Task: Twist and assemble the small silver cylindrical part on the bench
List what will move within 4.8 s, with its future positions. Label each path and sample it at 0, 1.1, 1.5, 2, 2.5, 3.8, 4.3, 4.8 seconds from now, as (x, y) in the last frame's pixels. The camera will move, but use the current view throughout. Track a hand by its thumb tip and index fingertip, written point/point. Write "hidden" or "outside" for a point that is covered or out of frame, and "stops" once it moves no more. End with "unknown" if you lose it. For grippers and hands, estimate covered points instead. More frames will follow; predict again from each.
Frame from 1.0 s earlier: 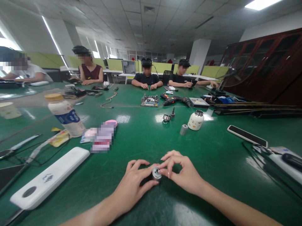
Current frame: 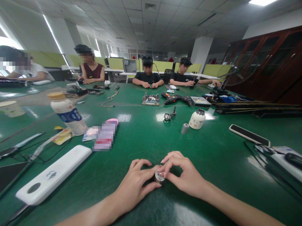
small silver cylindrical part: (160, 176) (158, 173) (160, 176) (160, 177) (160, 178) (158, 171) stops
left hand: (159, 187)/(166, 170) (158, 183)/(163, 168) (159, 186)/(165, 168) (160, 187)/(166, 169) (160, 187)/(164, 173) (156, 179)/(162, 170) (156, 179)/(161, 166) (156, 179)/(159, 168)
right hand: (161, 172)/(164, 177) (162, 166)/(169, 174) (160, 171)/(166, 178) (159, 175)/(166, 178) (161, 174)/(167, 180) (158, 168)/(167, 180) (154, 172)/(165, 175) (166, 151)/(176, 157)

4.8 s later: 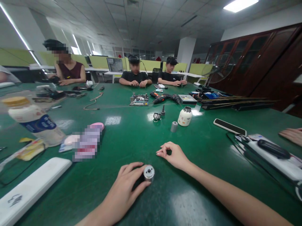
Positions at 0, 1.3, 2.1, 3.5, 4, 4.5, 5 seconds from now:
small silver cylindrical part: (149, 174) (149, 173) (150, 175) (149, 169) (148, 170) (148, 169) (150, 167)
left hand: (148, 182)/(151, 170) (146, 182)/(147, 166) (144, 182)/(153, 174) (147, 166)/(150, 166) (148, 165)/(157, 156) (150, 167)/(155, 160) (151, 166)/(154, 163)
right hand: (157, 152)/(167, 156) (147, 187)/(148, 165) (146, 186)/(145, 172) (147, 179)/(145, 166) (148, 178)/(146, 167) (148, 178)/(146, 167) (148, 175)/(147, 164)

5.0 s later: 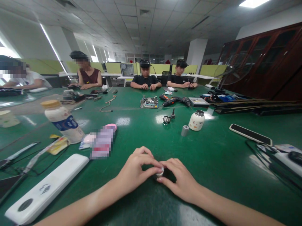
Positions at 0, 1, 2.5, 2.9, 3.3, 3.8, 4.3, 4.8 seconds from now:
left hand: (161, 170)/(164, 168) (161, 169)/(163, 160) (159, 167)/(163, 157) (158, 169)/(165, 163) (156, 170)/(164, 159) (150, 154)/(151, 146) (151, 154)/(152, 146) (159, 170)/(166, 158)

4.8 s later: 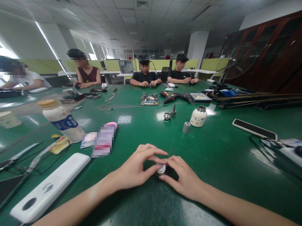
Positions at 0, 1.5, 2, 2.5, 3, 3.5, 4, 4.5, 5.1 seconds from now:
left hand: (161, 168)/(167, 156) (165, 167)/(164, 157) (162, 170)/(167, 158) (154, 154)/(156, 146) (158, 157)/(158, 147) (164, 172)/(161, 153) (162, 158)/(160, 151) (156, 155)/(157, 146) (158, 168)/(167, 153)

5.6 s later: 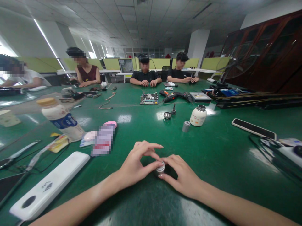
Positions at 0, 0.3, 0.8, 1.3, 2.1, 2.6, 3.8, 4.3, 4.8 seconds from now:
left hand: (161, 162)/(162, 146) (148, 146)/(147, 134) (148, 149)/(147, 136) (162, 169)/(163, 150) (162, 165)/(164, 151) (147, 148)/(146, 137) (162, 165)/(162, 148) (147, 147)/(145, 137) (159, 158)/(156, 144)

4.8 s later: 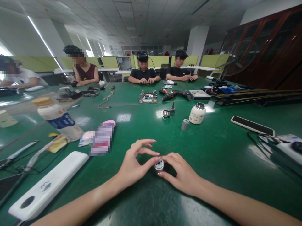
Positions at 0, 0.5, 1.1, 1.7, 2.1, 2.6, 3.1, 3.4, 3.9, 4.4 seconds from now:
left hand: (158, 156)/(154, 143) (159, 162)/(158, 150) (159, 162)/(158, 149) (145, 146)/(142, 136) (154, 152)/(150, 141) (160, 162)/(158, 150) (157, 163)/(161, 148) (159, 160)/(157, 148) (147, 146)/(145, 138) (155, 152)/(153, 143)

